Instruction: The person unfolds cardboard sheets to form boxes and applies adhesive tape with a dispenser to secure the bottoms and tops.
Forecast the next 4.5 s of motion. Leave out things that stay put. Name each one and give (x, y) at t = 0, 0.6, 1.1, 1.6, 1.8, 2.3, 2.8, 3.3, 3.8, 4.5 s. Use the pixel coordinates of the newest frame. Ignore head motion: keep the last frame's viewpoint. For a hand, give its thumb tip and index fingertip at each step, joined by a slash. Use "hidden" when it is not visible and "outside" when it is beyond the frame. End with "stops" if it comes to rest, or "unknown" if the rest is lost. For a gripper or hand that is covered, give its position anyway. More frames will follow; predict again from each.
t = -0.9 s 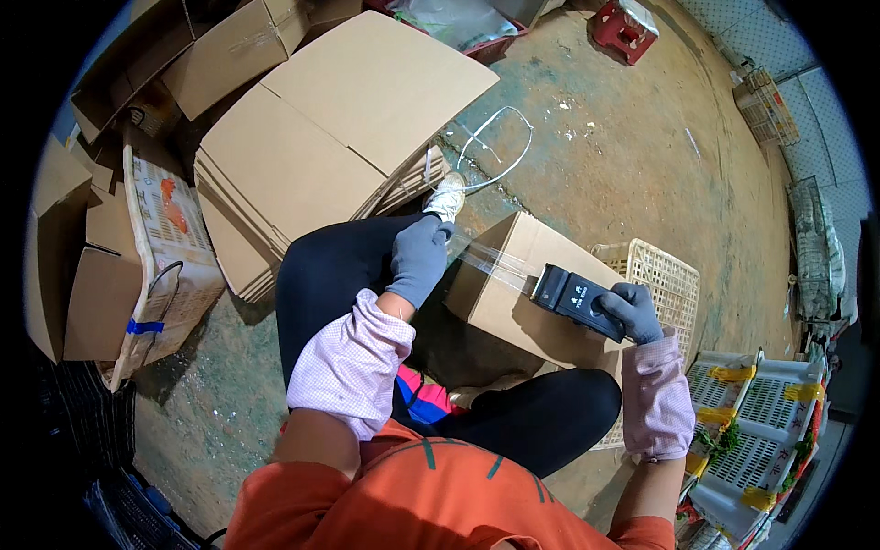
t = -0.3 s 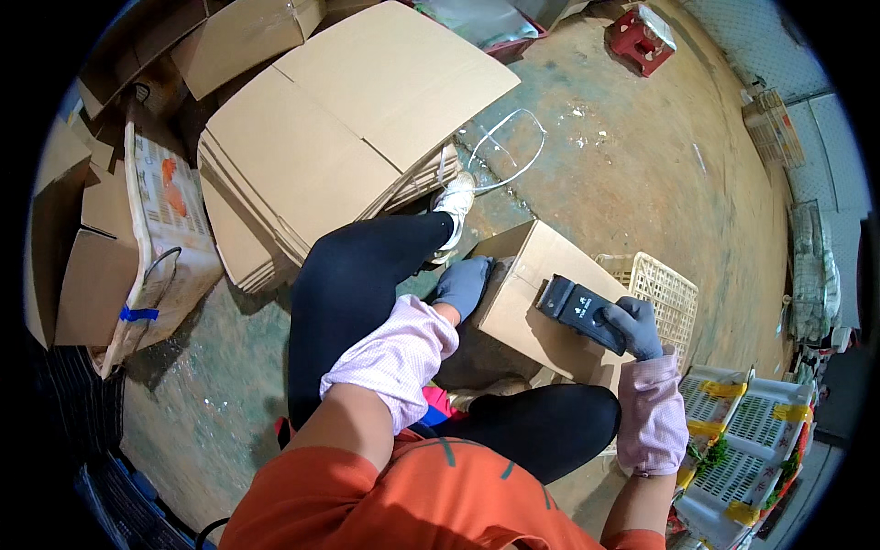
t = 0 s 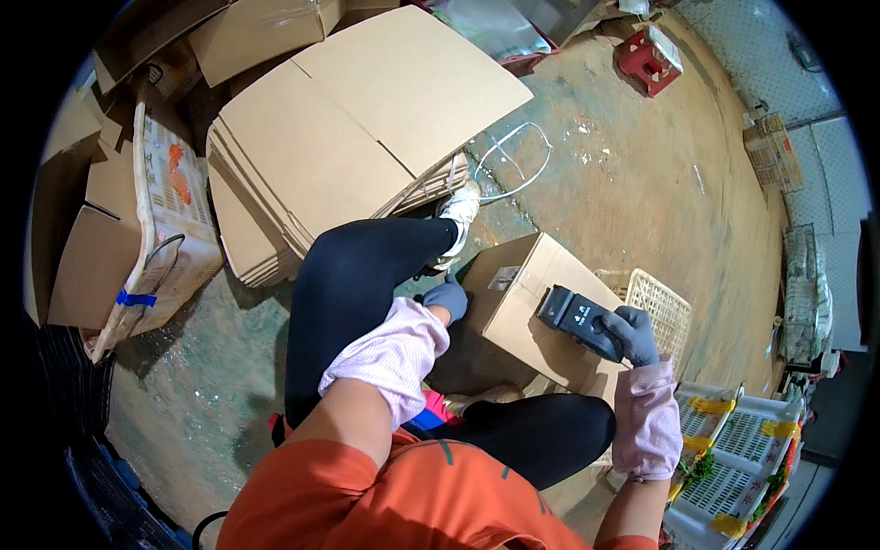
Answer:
assembled brown cardboard box: (547, 311) (546, 314) (533, 326) (519, 319) (513, 314) (514, 317) (513, 310) (541, 307) (676, 181) outside
black tape dispenser: (580, 320) (577, 322) (661, 402) (642, 393) (622, 379) (616, 379) (626, 400) stops
left hand: (462, 288)/(454, 283) (534, 342)/(548, 275) (528, 343)/(547, 279) (522, 343)/(544, 283) (520, 343)/(547, 285) (604, 410)/(616, 377) (607, 409)/(604, 394) (500, 297)/(487, 277) (618, 239)/(595, 75) (330, 210)/(325, 216)
right hand: (607, 315)/(608, 327) (605, 333)/(606, 339) (675, 406)/(677, 407) (654, 394)/(660, 396) (633, 378)/(638, 380) (622, 370)/(626, 377) (629, 403)/(628, 411) (616, 372)/(617, 361) (703, 391)/(735, 361) (544, 316)/(536, 310)

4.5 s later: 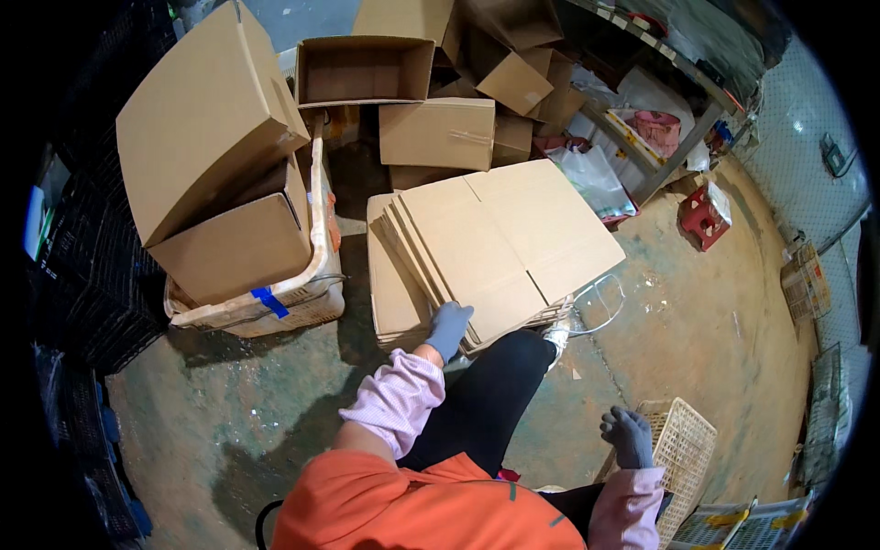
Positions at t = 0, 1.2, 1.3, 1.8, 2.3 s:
flat folded cardboard sheet: (506, 245) (517, 231) (535, 237) (541, 231) (616, 280)
left hand: (473, 310)/(465, 314) (497, 267)/(475, 266) (518, 280)/(489, 278) (552, 305)/(562, 305) (641, 350)/(638, 349)
right hand: (621, 413)/(614, 411) (601, 431)/(597, 425) (607, 437)/(605, 431) (602, 439)/(600, 434) (677, 422)/(655, 411)

